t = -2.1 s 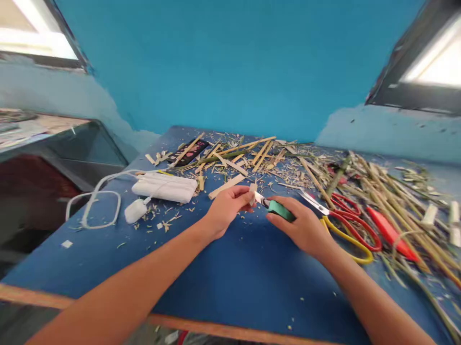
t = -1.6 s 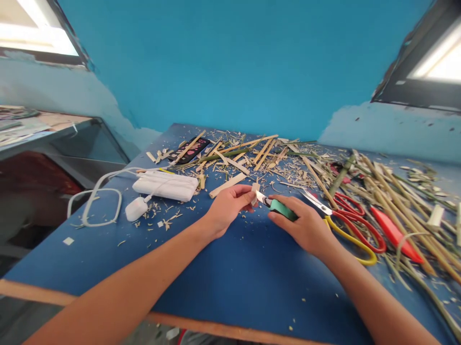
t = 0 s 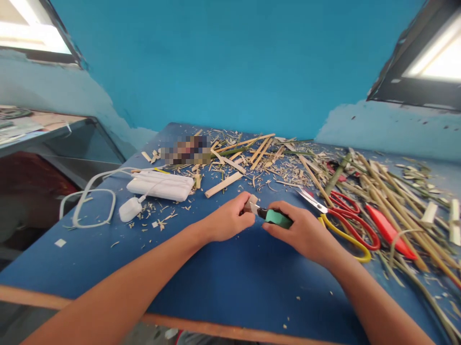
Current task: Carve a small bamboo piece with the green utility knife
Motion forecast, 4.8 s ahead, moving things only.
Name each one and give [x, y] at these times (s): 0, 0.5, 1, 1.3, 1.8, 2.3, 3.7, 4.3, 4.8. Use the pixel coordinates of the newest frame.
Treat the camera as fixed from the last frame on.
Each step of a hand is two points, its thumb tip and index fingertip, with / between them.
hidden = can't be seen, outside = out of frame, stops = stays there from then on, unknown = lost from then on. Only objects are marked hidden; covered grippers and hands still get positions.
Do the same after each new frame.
left hand: [254, 216]/[253, 213] [264, 219]/[250, 214] [250, 212]/[251, 210] [251, 212]/[255, 213] [263, 203]/[259, 211] [261, 208]/[259, 215] [256, 219]/[254, 215] [261, 221]/[252, 216] [262, 215]/[249, 212]
right hand: [267, 226]/[267, 216] [265, 227]/[261, 213] [266, 225]/[261, 206] [266, 221]/[264, 211] [269, 216]/[270, 210] [267, 213]/[272, 210] [266, 223]/[266, 213] [264, 221]/[266, 212] [264, 216]/[266, 211]

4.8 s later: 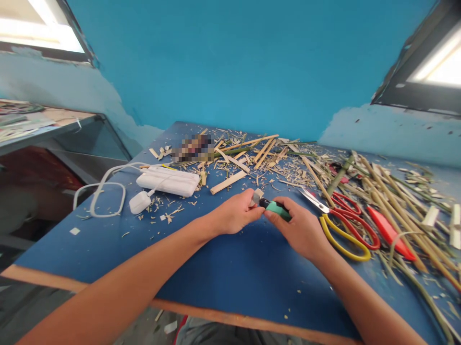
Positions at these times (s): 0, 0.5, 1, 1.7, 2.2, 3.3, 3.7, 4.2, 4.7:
green utility knife: [277, 209] [278, 210] [279, 210] [274, 209] [274, 209] [285, 207] stops
left hand: [266, 211]/[253, 208] [270, 216]/[258, 212] [268, 213]/[253, 209] [262, 207]/[253, 204] [258, 202]/[251, 205] [265, 197]/[263, 206] [266, 198]/[265, 208] [265, 195]/[263, 205] [262, 194]/[258, 206]

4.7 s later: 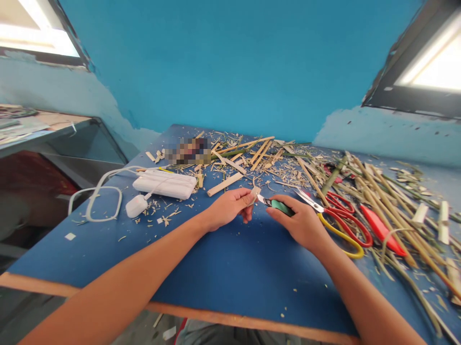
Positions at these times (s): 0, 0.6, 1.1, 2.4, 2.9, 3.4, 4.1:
left hand: [257, 195]/[254, 207] [261, 202]/[256, 210] [261, 203]/[256, 211] [258, 201]/[255, 207] [255, 191]/[253, 196] [256, 191]/[251, 199] [256, 192]/[250, 204]
right hand: [270, 209]/[270, 202] [268, 209]/[268, 201] [264, 207]/[265, 201] [261, 208]/[263, 196] stops

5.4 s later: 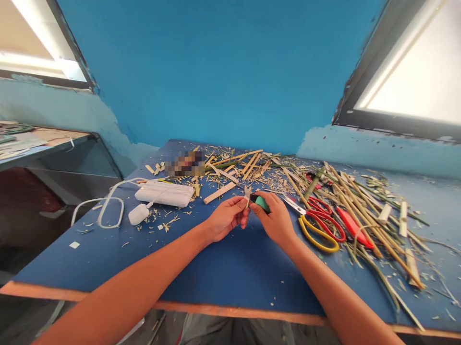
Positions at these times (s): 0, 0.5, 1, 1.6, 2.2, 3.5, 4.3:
left hand: [248, 199]/[249, 207] [246, 196]/[245, 205] [250, 200]/[246, 208] [247, 201]/[244, 212] [245, 199]/[244, 208] [246, 204]/[244, 215] [244, 197]/[243, 207]

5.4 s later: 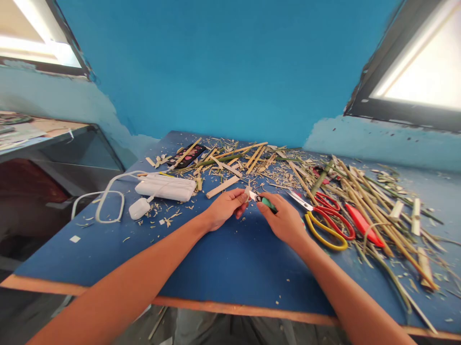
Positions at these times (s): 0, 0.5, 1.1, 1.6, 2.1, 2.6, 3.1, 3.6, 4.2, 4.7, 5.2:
green utility knife: [268, 203] [267, 201] [266, 203] [265, 202] [270, 202] [272, 193] [270, 206] stops
small bamboo piece: [248, 192] [251, 194] [249, 198] [250, 198] [249, 195] [259, 213] [250, 198] stops
left hand: [250, 194]/[248, 203] [255, 198]/[251, 207] [257, 202]/[254, 207] [255, 201]/[255, 205] [253, 197]/[254, 200] [261, 215]/[257, 219] [256, 201]/[255, 205] [255, 201]/[254, 207] [258, 208]/[255, 212] [253, 200]/[252, 205] [256, 206]/[254, 210]
right hand: [260, 204]/[258, 196] [259, 202]/[258, 194] [258, 205]/[257, 195] [257, 204]/[258, 197] [261, 204]/[261, 197] [267, 194]/[266, 191] [262, 210]/[259, 201] stops

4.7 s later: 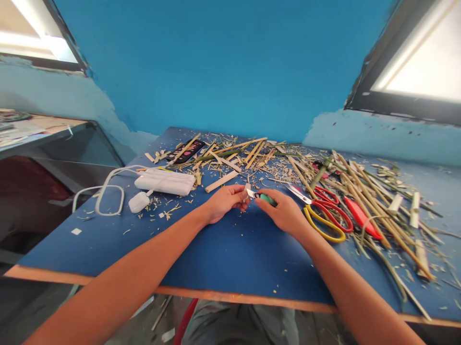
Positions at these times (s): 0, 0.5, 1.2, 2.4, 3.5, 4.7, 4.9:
left hand: [251, 192]/[250, 199] [254, 198]/[252, 203] [250, 191]/[249, 196] [254, 198]/[251, 203] [252, 192]/[250, 198] [247, 200]/[246, 200] [246, 202]/[247, 201]

